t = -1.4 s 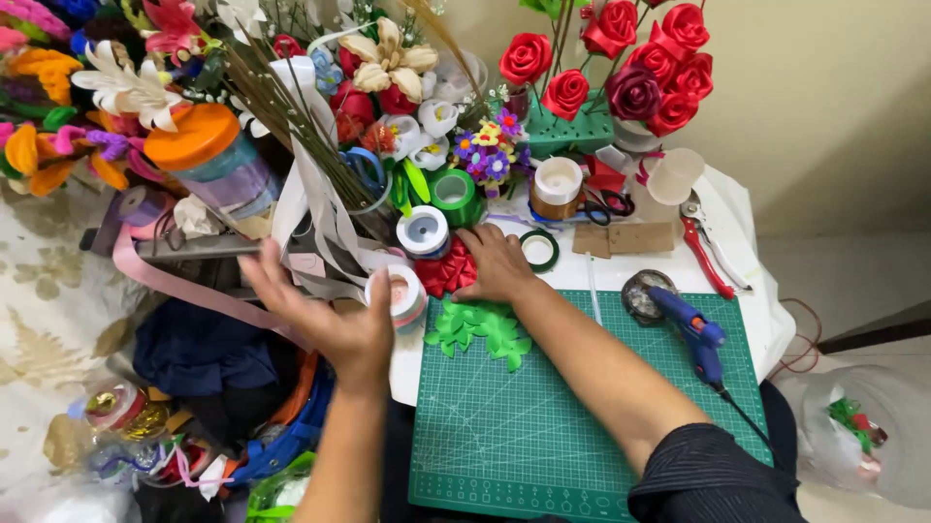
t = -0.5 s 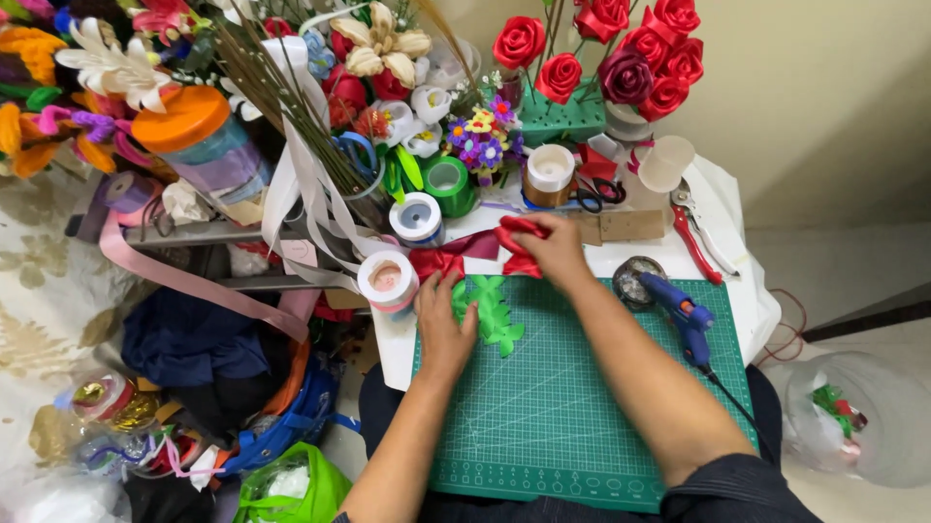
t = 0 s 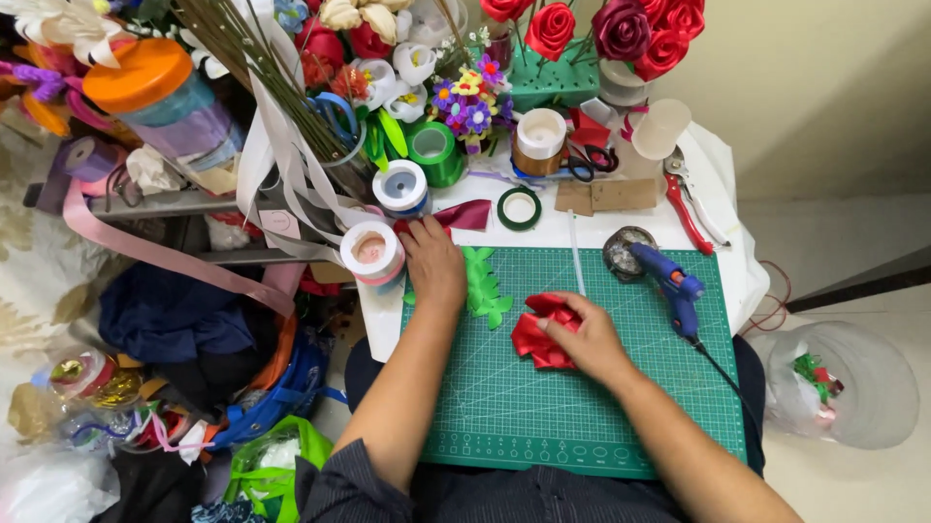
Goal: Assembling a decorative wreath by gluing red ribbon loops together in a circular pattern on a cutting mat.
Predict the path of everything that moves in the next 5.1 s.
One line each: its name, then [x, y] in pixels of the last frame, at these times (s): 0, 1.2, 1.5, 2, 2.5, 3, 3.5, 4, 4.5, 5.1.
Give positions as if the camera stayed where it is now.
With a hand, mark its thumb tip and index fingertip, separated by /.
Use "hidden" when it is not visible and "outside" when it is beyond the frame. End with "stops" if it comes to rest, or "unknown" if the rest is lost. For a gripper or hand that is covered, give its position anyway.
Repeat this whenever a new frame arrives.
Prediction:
pile of green ribbon leaves: [479, 285] [479, 285] [479, 285] [459, 281] [449, 253] [455, 258] stops
red satin ribbon petal: hidden hidden hidden hidden hidden [556, 386] [586, 401] [582, 405] [582, 405] hidden
red satin ribbon petal: hidden hidden hidden hidden hidden [573, 341] [573, 341] [596, 360] [605, 367] [615, 375]
red satin ribbon petal: hidden [537, 316] [537, 316] [540, 312] [548, 307] [556, 322] stops
left hand: [448, 247]/[424, 220] [464, 301]/[459, 266] [506, 360]/[505, 325] [484, 330]/[502, 309] [494, 279]/[505, 256] [519, 367]/[510, 354] [517, 381]/[519, 368] [569, 419]/[565, 402] [513, 397]/[505, 396] [479, 388]/[481, 371]
right hand: [532, 325]/[539, 297] [542, 379]/[547, 339] [555, 341]/[550, 316] [510, 391]/[513, 336] [511, 388]/[512, 337] [577, 414]/[570, 394] [590, 429]/[596, 415] [591, 410]/[593, 372] [561, 387]/[565, 357] [530, 408]/[526, 369]

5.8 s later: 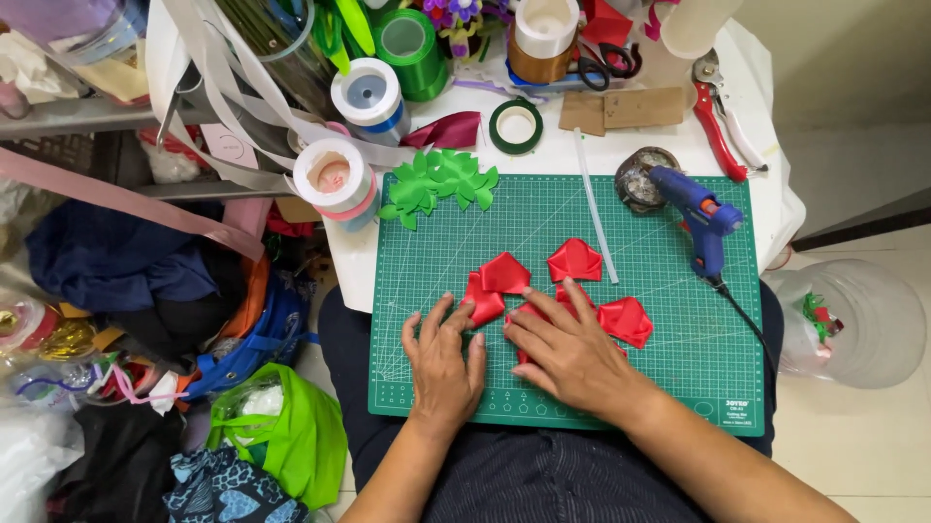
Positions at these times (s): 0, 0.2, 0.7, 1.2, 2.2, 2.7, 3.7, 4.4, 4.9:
blue hot glue gun: [701, 211] [701, 211] [701, 211] [701, 211] [701, 211] [699, 213] [672, 354] [653, 363] [647, 364]
red satin ribbon petal: hidden hidden hidden [602, 356] [570, 293] [574, 293] [577, 317] [569, 317] [569, 316]
red satin ribbon petal: [626, 321] [626, 321] [626, 321] [626, 321] [558, 255] [543, 267] [536, 279] stops
red satin ribbon petal: hidden hidden hidden [577, 306] [516, 252] [500, 273] [496, 286] stops
red satin ribbon petal: [503, 273] [503, 273] [521, 283] [533, 291] [464, 247] stops
red satin ribbon petal: [482, 301] [482, 301] [481, 302] [426, 279] stops
red satin ribbon petal: [511, 332] [511, 332] [511, 332] [511, 332] [511, 332] [476, 293] [479, 304] stops
left hand: [481, 332]/[475, 328] [480, 332]/[475, 328] [493, 339]/[472, 323] [584, 421]/[591, 322] [579, 314]/[577, 283] [585, 320]/[569, 293] [586, 346]/[585, 336] [575, 357]/[576, 334] [574, 357]/[575, 332]
right hand: [507, 373]/[503, 327] [514, 357]/[513, 315] [504, 354]/[499, 306] [636, 365]/[645, 318] [607, 330]/[608, 307] [685, 256]/[727, 229] [664, 375]/[672, 393] [649, 385]/[661, 384] [642, 386]/[655, 384]

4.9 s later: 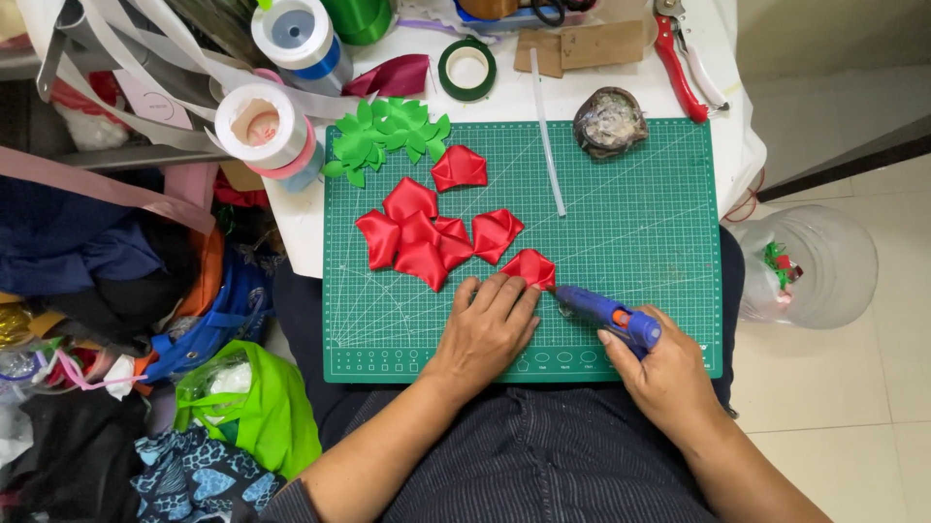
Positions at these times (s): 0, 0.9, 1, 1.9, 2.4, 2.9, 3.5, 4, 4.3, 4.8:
blue hot glue gun: [611, 315] [657, 271] [679, 207] [664, 146] stops
red satin ribbon petal: [529, 270] [527, 272] [526, 276] [499, 264] [501, 275] [504, 281] [507, 308] [508, 307] stops
red satin ribbon petal: [496, 234] [496, 234] [496, 234] [502, 229] [497, 246] [508, 254] [514, 265] [586, 264] [587, 311] [555, 332]
left hand: [537, 312]/[536, 286] [538, 314]/[535, 288] [535, 316]/[533, 292] [479, 258]/[483, 223] [468, 223]/[471, 195] [495, 300]/[486, 280] [488, 303]/[486, 317] [500, 317]/[490, 325] [509, 308]/[490, 316] [511, 314]/[498, 308]
right hand: [606, 338]/[619, 335] [646, 292]/[668, 284] [667, 227]/[688, 225] [626, 220]/[627, 203] [531, 263]/[519, 237] [520, 274]/[518, 236] [523, 257]/[518, 229] [600, 251]/[605, 246] [593, 306]/[608, 283] [560, 328]/[568, 307]

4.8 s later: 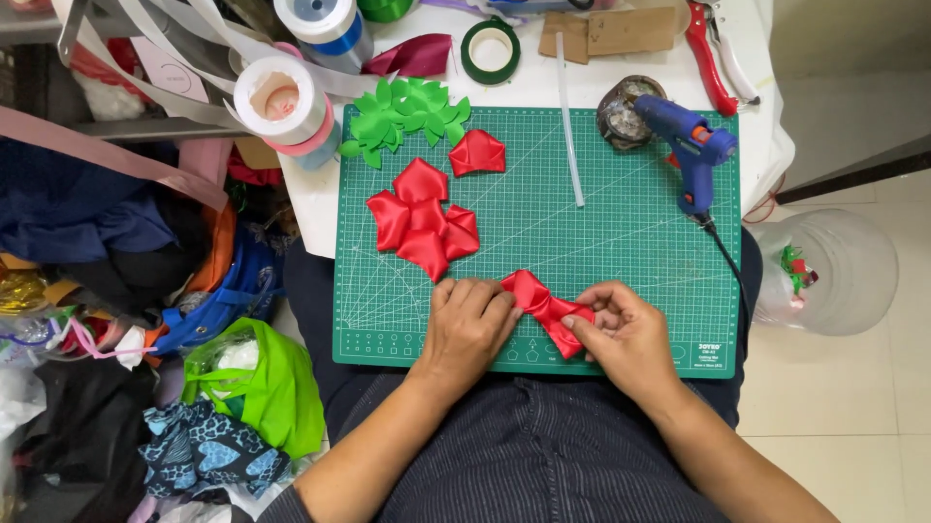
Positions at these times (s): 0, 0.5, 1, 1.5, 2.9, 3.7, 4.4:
blue hot glue gun: [689, 139] [689, 139] [689, 139] [689, 139] [689, 139] [711, 184] [629, 293]
red satin ribbon petal: [566, 325] [565, 323] [567, 321] [562, 310] [560, 316] [543, 257] [539, 256]
left hand: [524, 304]/[510, 297] [541, 312]/[509, 303] [540, 307]/[511, 298] [520, 301]/[509, 299] [541, 321]/[529, 309] [565, 327]/[544, 279] [558, 318]/[543, 273]
right hand: [571, 321]/[580, 300] [575, 316]/[574, 294] [554, 321]/[555, 310] [550, 317]/[548, 310] [649, 257]/[652, 238] [693, 201]/[685, 220] [626, 311]/[638, 309]

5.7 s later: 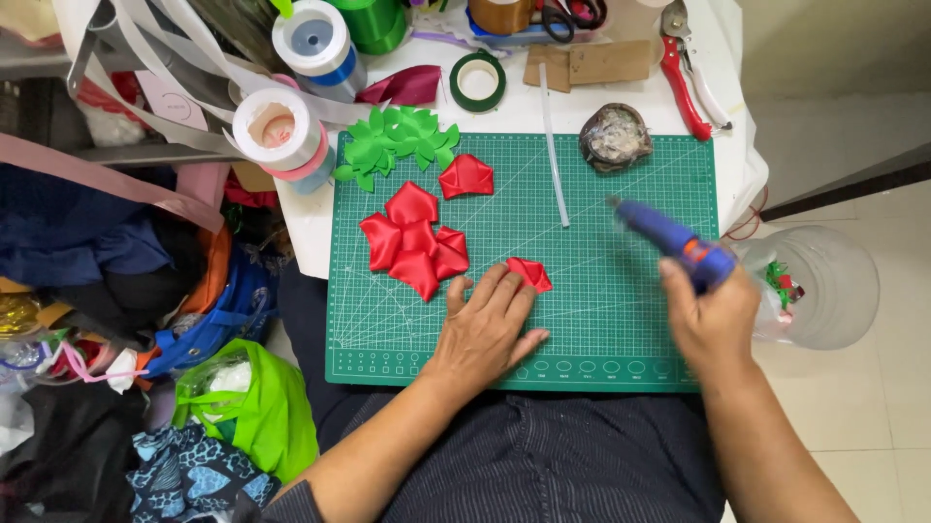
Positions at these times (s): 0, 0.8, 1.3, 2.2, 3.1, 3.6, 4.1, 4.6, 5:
blue hot glue gun: [678, 243] [676, 152] stops
red satin ribbon petal: hidden [490, 316] [490, 316] [492, 323] [485, 334] [488, 341] [488, 341] [487, 342] [490, 387]
red satin ribbon petal: [529, 275] [527, 280] [527, 280] [529, 279] [528, 289] [521, 296] [523, 305] [490, 288] [478, 350]
red satin ribbon petal: [467, 177] [472, 174] [517, 202] [572, 297] [575, 305] [570, 311] [564, 321] [546, 281] [515, 309]
left hand: [550, 329]/[531, 288] [473, 194]/[452, 165] [513, 229]/[508, 181] [525, 265]/[517, 247] [525, 283]/[530, 277] [537, 321]/[537, 279] [538, 328]/[539, 281] [513, 299]/[500, 261] [519, 308]/[522, 252]
right hand: [668, 264]/[686, 268] [710, 193]/[750, 171] [560, 239]/[579, 191] [563, 298]/[574, 251] [556, 304]/[565, 278] [549, 311]/[558, 286] [547, 317]/[545, 313] [550, 302]/[553, 268] [522, 327]/[520, 277]

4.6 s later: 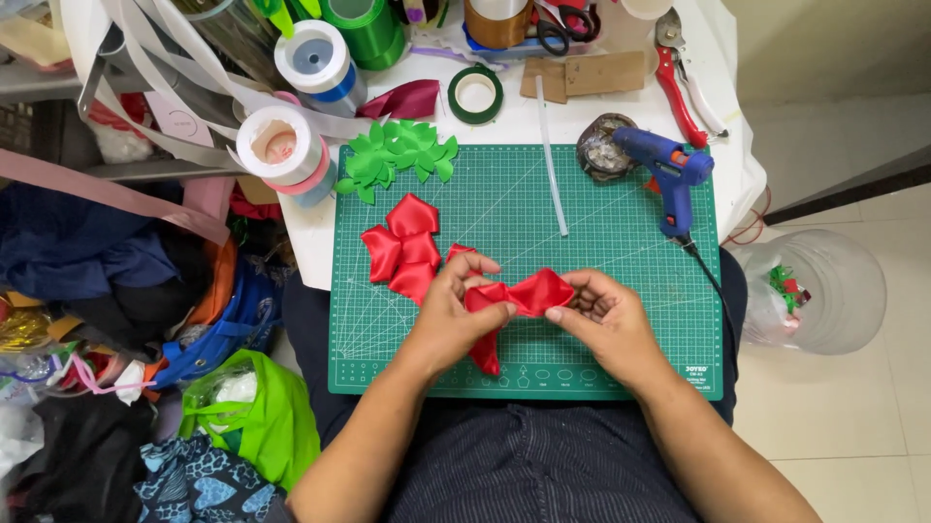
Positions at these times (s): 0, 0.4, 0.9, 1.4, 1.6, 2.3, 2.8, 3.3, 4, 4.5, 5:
blue hot glue gun: [669, 163] [669, 163] [669, 163] [663, 163] [678, 181] [599, 343] [601, 342] [612, 312] [649, 173] stops
red satin ribbon petal: [486, 353] [488, 398] [465, 367] [488, 378] [488, 380] [493, 378] [495, 375] [494, 378] [437, 365] [460, 377] [480, 380]
red satin ribbon petal: [487, 299] [477, 362] [424, 343] [462, 344] [463, 346] [463, 346] [465, 346] [458, 346] [385, 348] [416, 354] [456, 354]
red satin ribbon petal: [543, 292] [512, 321] [437, 290] [490, 296] [492, 296] [489, 296] [488, 298] [480, 298] [381, 301] [427, 303] [483, 303]
red satin ribbon petal: [460, 256] [460, 256] [460, 256] [460, 256] [460, 256] [460, 256] [460, 256] [460, 256] [460, 256] [472, 278] [533, 345]
left hand: [511, 310]/[497, 273] [516, 320]/[518, 264] [436, 280]/[439, 266] [494, 292]/[495, 273] [494, 290]/[499, 275] [494, 290]/[495, 278] [494, 305]/[496, 264] [483, 305]/[487, 267] [392, 309]/[380, 269] [437, 310]/[429, 268] [488, 318]/[491, 269]
right hand: [548, 313]/[550, 279] [520, 338]/[516, 289] [826, 283]/[867, 272] [644, 189]/[668, 169] [659, 198]/[657, 195] [593, 363]/[596, 349] [594, 363]/[602, 356] [606, 338]/[619, 336] [661, 177]/[759, 142] [484, 276]/[494, 255] [535, 329]/[532, 308]

